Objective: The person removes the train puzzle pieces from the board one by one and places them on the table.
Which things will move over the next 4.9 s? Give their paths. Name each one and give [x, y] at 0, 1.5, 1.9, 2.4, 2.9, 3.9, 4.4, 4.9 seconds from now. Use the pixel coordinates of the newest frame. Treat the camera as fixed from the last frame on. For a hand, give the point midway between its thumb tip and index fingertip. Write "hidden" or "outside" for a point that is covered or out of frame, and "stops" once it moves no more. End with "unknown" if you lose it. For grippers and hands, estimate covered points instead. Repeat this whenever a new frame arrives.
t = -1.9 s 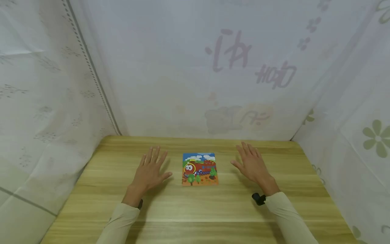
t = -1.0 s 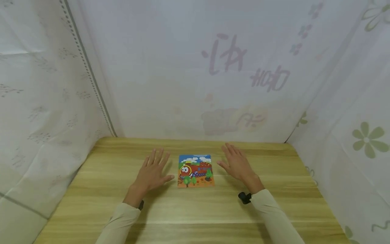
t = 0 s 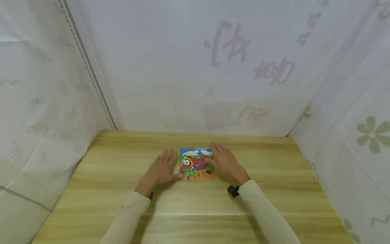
right hand: [203, 153] [184, 155] [185, 152] [184, 153] [185, 152] [184, 149] [184, 148] [187, 146]

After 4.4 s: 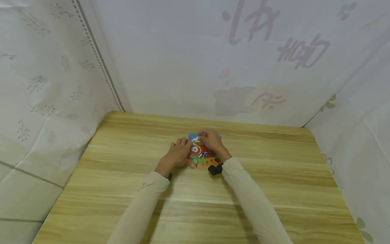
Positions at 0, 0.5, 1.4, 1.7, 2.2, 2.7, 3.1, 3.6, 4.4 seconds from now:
puzzle piece with cloud and yellow train chimney: [196, 140] [199, 139] [219, 138] [226, 139] [234, 139] stops
right hand: [193, 136] [197, 134] [217, 134] [224, 135] [232, 136] stops

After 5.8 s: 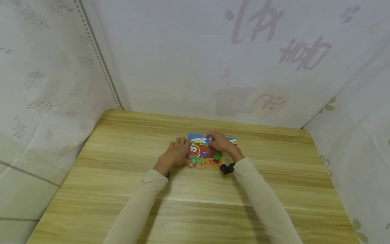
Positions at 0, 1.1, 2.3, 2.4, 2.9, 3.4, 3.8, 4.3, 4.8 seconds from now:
puzzle piece with blue sky and clouds: [205, 140] [204, 140] [205, 140] [205, 140] [207, 138] [220, 139] [232, 137] [243, 142] [246, 143]
right hand: [202, 141] [203, 139] [204, 139] [203, 140] [207, 136] [220, 137] [232, 136] [243, 141] [246, 143]

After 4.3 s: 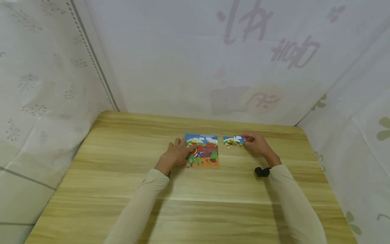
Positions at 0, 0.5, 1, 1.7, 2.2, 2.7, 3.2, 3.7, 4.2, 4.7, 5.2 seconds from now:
right hand: [238, 139] [242, 142] [240, 142] [240, 142] [239, 137] [220, 141] [208, 144] [208, 145] [208, 145] [207, 145] [212, 141]

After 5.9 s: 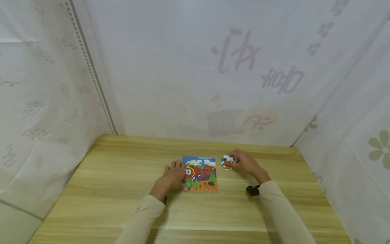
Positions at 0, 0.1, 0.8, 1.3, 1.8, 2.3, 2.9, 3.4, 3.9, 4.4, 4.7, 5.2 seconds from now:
puzzle piece with cloud and red train rear: [229, 160] [231, 160] [244, 162] [250, 163] stops
right hand: [225, 161] [226, 161] [241, 162] [248, 163] [249, 163] [249, 163] [248, 165] [247, 161] [234, 157] [211, 164] [201, 167] [187, 171]

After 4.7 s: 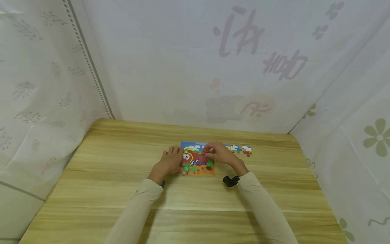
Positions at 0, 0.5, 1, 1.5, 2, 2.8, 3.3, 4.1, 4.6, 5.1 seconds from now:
puzzle piece with train face: [188, 157] [188, 157] [187, 157] [188, 156] [188, 156] [193, 155] [201, 157] [217, 155] [223, 157] [224, 159]
right hand: [199, 153] [186, 157] [185, 158] [185, 158] [186, 156] [193, 154] [199, 155] [217, 154] [223, 156] [224, 159]

